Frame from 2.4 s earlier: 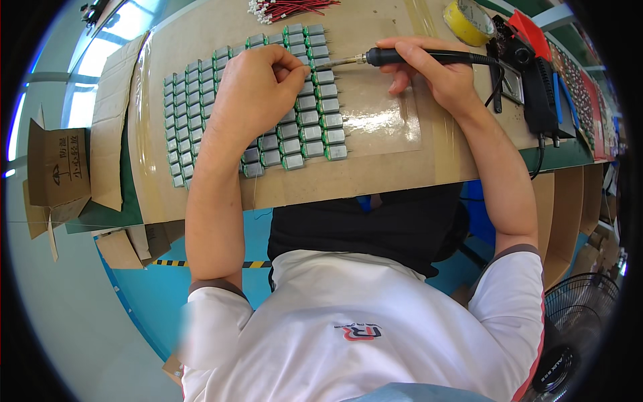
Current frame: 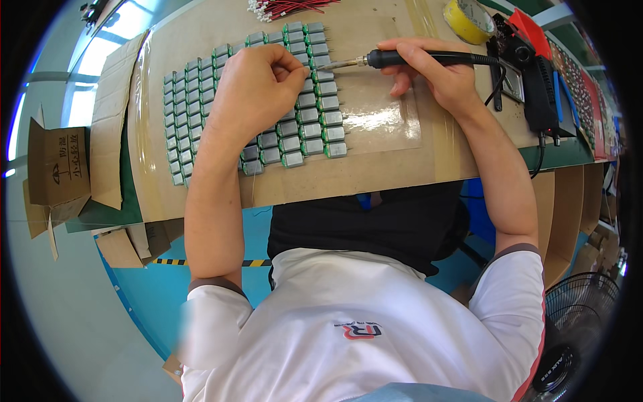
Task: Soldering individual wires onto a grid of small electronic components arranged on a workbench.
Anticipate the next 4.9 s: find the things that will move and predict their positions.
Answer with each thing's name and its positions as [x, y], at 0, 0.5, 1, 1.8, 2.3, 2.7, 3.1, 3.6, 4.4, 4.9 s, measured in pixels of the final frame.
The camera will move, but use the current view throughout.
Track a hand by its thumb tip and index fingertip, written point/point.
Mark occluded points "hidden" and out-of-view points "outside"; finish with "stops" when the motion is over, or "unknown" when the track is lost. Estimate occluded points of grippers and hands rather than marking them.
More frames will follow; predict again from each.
thin silver solder wire: [308, 70] [301, 72] [306, 78] [294, 81] [292, 81] [294, 80] [305, 77] [309, 77] [311, 81] [312, 81]
left hand: [300, 73]/[292, 74] [289, 69]/[284, 71] [294, 78]/[287, 80] [281, 81]/[276, 85] [280, 80]/[274, 84] [284, 80]/[279, 83] [297, 78]/[288, 80] [298, 80]/[291, 82] [303, 83]/[295, 83] [304, 84]/[297, 83]
right hand: [405, 51]/[383, 46] [412, 49]/[386, 46] [409, 52]/[383, 49] [390, 58]/[372, 59] [388, 57]/[371, 56] [390, 57]/[372, 56] [407, 53]/[383, 52] [415, 51]/[387, 50] [411, 55]/[385, 53] unknown

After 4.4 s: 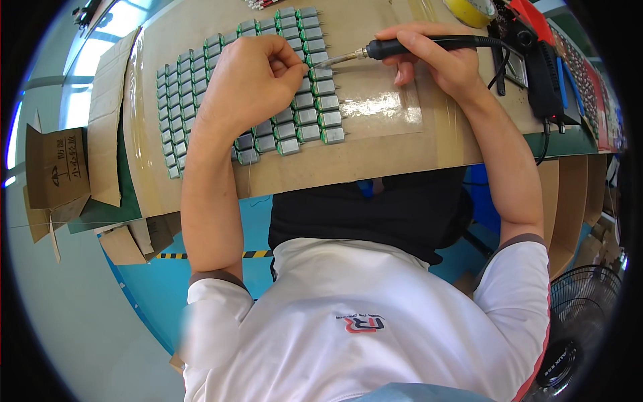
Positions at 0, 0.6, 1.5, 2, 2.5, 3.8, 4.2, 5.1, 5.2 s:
thin silver solder wire: [306, 66] [307, 66] [300, 38] [300, 64] [303, 65] [306, 75] stops
left hand: [297, 69]/[289, 69] [299, 70]/[292, 69] [290, 44]/[279, 49] [289, 67]/[285, 70] [290, 68]/[285, 70] [295, 76]/[287, 77] [296, 77]/[289, 77] stops

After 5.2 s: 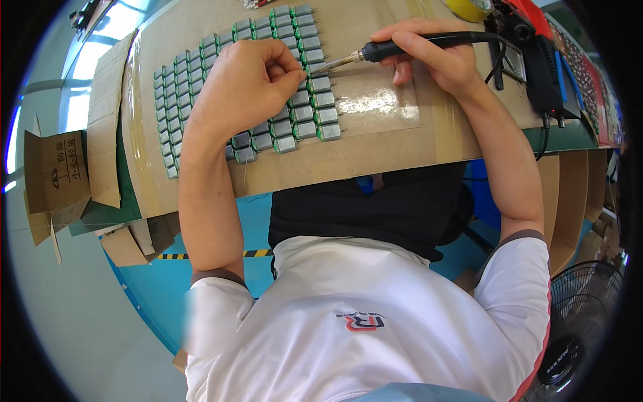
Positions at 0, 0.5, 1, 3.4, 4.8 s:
black soldering iron: [397, 46] [412, 36] [410, 56] [408, 62] hidden
thin silver solder wire: [304, 73] [291, 35] [294, 70] [299, 63] [302, 86]
left hand: [296, 75]/[289, 74] [289, 44]/[286, 46] [285, 70]/[280, 72] [292, 67]/[281, 70] [293, 89]/[286, 92]
right hand: [405, 36]/[377, 37] [417, 26]/[388, 24] [416, 46]/[386, 44] [412, 52]/[389, 52] unknown

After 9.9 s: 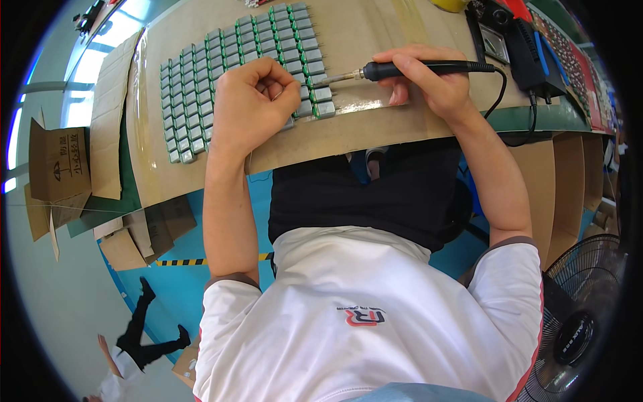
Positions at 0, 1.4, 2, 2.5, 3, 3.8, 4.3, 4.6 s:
thin silver solder wire: [300, 83] [304, 84] [300, 80] [303, 88] [303, 88] [307, 89] [298, 70] [298, 90]
left hand: [291, 88]/[287, 89] [295, 89]/[292, 88] [293, 82]/[288, 85] [295, 92]/[291, 92] [296, 92]/[291, 93] [299, 92]/[296, 91] [294, 74]/[286, 77] [291, 93]/[288, 92]

